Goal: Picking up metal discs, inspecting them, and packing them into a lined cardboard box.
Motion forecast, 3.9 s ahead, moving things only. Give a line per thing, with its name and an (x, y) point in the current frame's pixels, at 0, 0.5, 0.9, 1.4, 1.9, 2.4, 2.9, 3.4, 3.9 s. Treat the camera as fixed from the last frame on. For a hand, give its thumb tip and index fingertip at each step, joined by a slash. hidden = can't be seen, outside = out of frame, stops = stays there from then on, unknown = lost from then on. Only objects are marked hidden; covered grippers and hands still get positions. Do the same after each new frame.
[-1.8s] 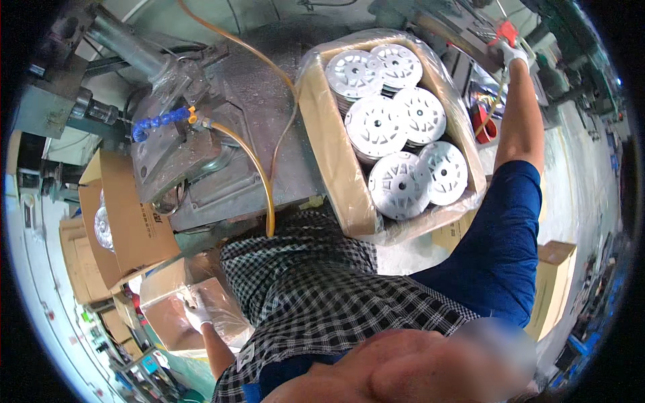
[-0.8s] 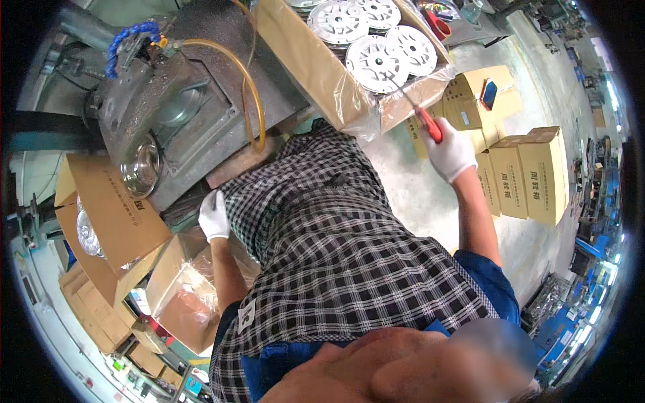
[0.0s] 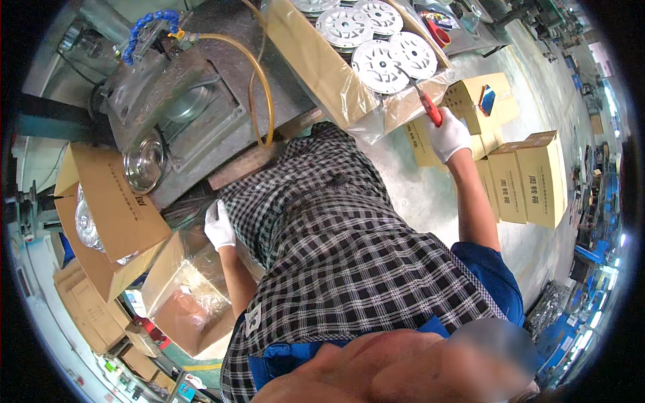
red air blow gun: (430, 109) (433, 114) (435, 112) (494, 58) (479, 15) outside outside stops
left hand: (220, 203)/(218, 201) (221, 205)/(218, 204) (227, 200)/(224, 198) (359, 139)/(358, 109) (389, 113)/(379, 77) (386, 114)/(372, 89) (316, 112)/(302, 91) (288, 216)/(277, 220) (297, 260)/(293, 271)
right hand: (429, 118)/(436, 121) (432, 127)/(437, 127) (433, 126)/(438, 125) (479, 66)/(477, 64) outside outside (478, 40)/(476, 41) (426, 74)/(428, 67) (431, 72)/(431, 65)

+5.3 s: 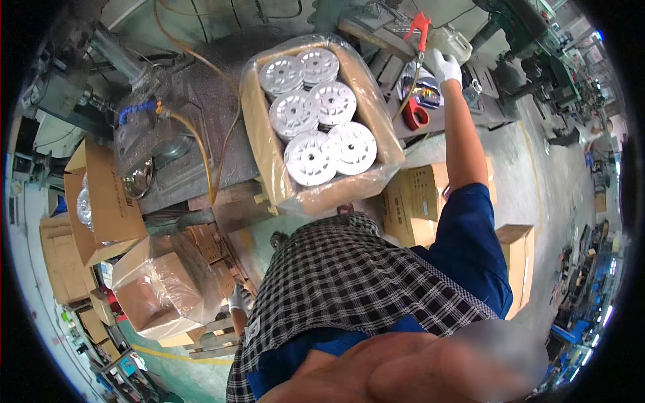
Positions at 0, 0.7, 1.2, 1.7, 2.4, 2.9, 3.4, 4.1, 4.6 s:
red air blow gun: (420, 25) (477, 47) (360, 114) (373, 90) (433, 20) (419, 24) stops
left hand: (237, 284)/(243, 285) (286, 299)/(292, 303) (253, 260)/(258, 261) (289, 295)/(297, 297) (269, 287)/(275, 290) (293, 290)/(299, 293) (290, 271)/(287, 273) (305, 282)/(311, 288) (267, 247)/(269, 248)
right hand: (434, 50)/(438, 56) (472, 47)/(468, 48) (365, 123)/(373, 113) (372, 100)/(380, 92) (427, 22)/(426, 24) (441, 37)/(440, 37) (392, 129)/(391, 129) (394, 106)/(392, 105) (385, 157)/(387, 156)

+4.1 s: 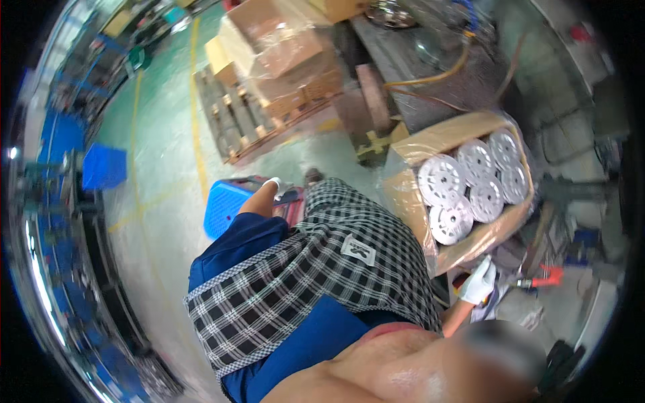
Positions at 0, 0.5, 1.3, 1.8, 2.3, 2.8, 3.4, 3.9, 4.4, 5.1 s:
clear plastic box liner: (464, 189) (464, 189) (464, 189) (445, 197) (446, 193) (446, 197) (449, 195) (456, 185) (459, 186) (445, 178)
left hand: (296, 184)/(288, 191) (335, 143)/(332, 147) (374, 162)/(372, 168) (380, 168)/(380, 172) (357, 148)/(362, 154) (391, 176)/(396, 190) (383, 151)/(392, 162) (399, 130)/(403, 141) (391, 144)/(386, 140) (406, 144)/(403, 138)
right hand: (485, 259)/(484, 258) (446, 255)/(445, 256) (403, 269)/(409, 271) (414, 254)/(422, 253) (427, 273)/(427, 268) (439, 274)/(436, 263) (441, 275)/(429, 258) (449, 257)/(446, 241) (446, 250)/(444, 240) (447, 235)/(438, 224)

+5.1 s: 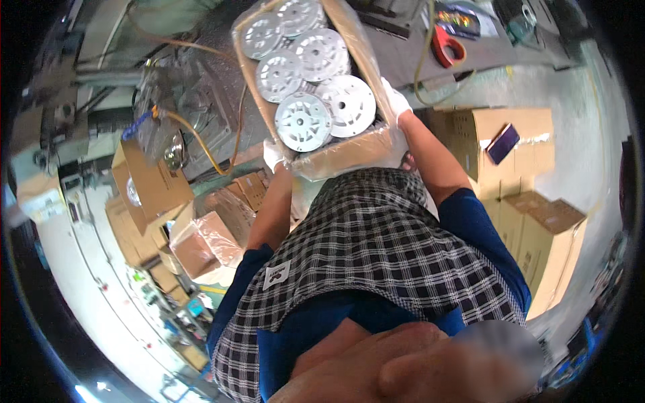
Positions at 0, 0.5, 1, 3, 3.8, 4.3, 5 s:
clear plastic box liner: (317, 89) (294, 89) (298, 88) (322, 50) (318, 78) (325, 76) (299, 81)
left hand: (288, 137)/(283, 139) (253, 143)/(248, 143) (271, 143)/(272, 138) (174, 54)/(186, 37) (304, 50)/(314, 44) (270, 42)/(279, 47) (203, 70)/(211, 72)
right hand: (383, 81)/(374, 88) (382, 94)/(388, 103) (394, 100)/(388, 99) outside (350, 41)/(375, 23) (404, 52)/(399, 33) outside

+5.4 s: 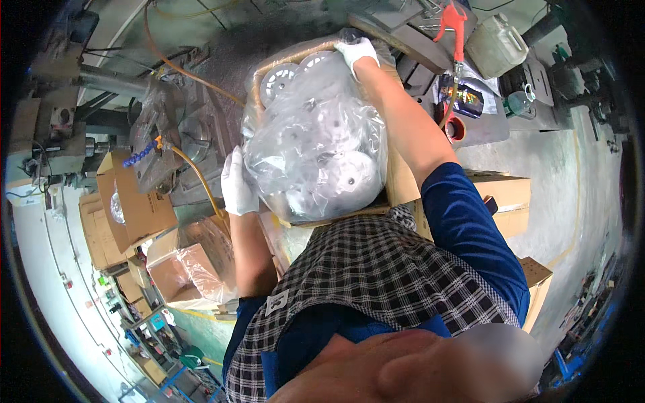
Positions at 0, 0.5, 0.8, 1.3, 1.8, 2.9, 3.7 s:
clear plastic box liner: (314, 139) (314, 135) (310, 136) (314, 143) (317, 136) (287, 117) (243, 137)
left hand: (237, 149)/(245, 144) (249, 157)/(257, 152) (258, 177)/(263, 169) (305, 168)/(305, 153) (260, 88)/(262, 109) (212, 65)/(223, 45) (176, 148)/(179, 151)
right hand: (340, 42)/(354, 42) (334, 42)/(333, 40) (290, 52)/(282, 48) (281, 123)/(280, 124) (285, 112)/(290, 112) (325, 130)/(327, 129) (408, 258)/(423, 246)

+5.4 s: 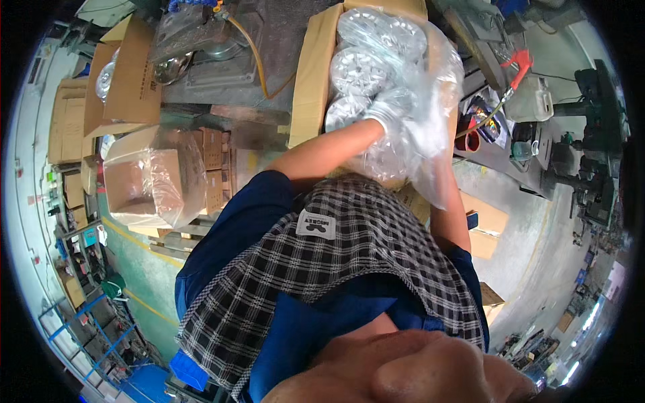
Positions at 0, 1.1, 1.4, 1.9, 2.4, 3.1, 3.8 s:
clear plastic box liner: (393, 96) (375, 92) (375, 89) (374, 82) (376, 82) stops
left hand: (405, 121)/(412, 95) (359, 76)/(351, 55) (360, 70)/(356, 52) (334, 82)/(305, 54) (377, 76)/(368, 55) (347, 113)/(341, 83) (360, 124)/(341, 94)
right hand: (399, 121)/(420, 83) (394, 164)/(414, 123) (363, 118)/(371, 92) (359, 71)/(366, 48) (369, 108)/(377, 75) (353, 87)/(347, 74) (344, 89)/(334, 81)

